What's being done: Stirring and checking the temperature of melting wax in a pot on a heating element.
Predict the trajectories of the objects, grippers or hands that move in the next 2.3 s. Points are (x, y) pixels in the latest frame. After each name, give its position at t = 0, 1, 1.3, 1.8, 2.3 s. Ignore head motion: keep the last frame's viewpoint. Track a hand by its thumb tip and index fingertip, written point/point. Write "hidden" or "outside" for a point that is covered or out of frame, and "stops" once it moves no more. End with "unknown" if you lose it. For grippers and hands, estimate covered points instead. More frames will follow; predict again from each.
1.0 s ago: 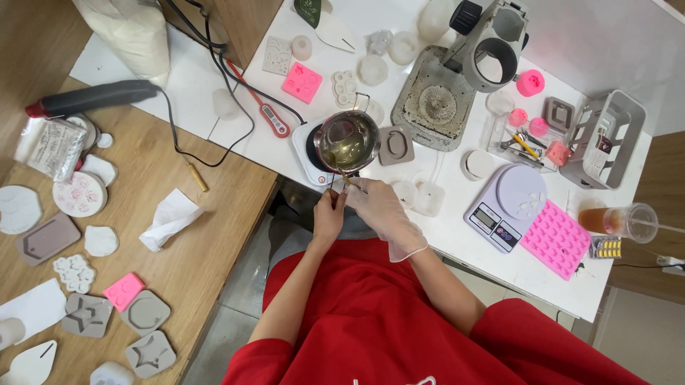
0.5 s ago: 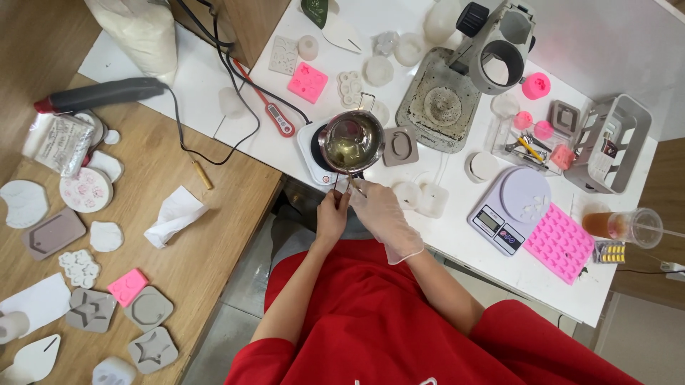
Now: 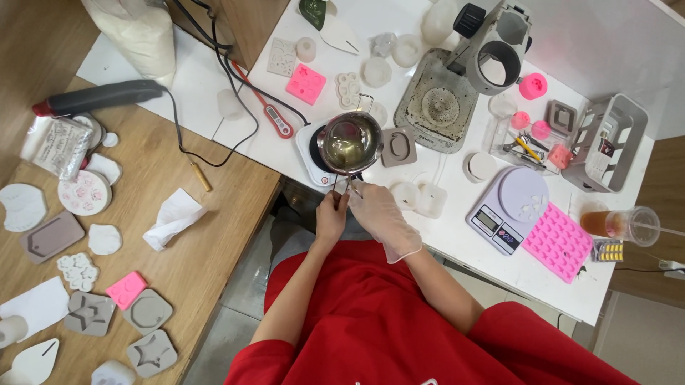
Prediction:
metal stirring spoon: (348, 176) (339, 173) stops
right hand: (347, 191)/(351, 186) (338, 192)/(341, 185) (335, 185)/(336, 178) (339, 192)/(343, 188) (335, 189)/(336, 183)

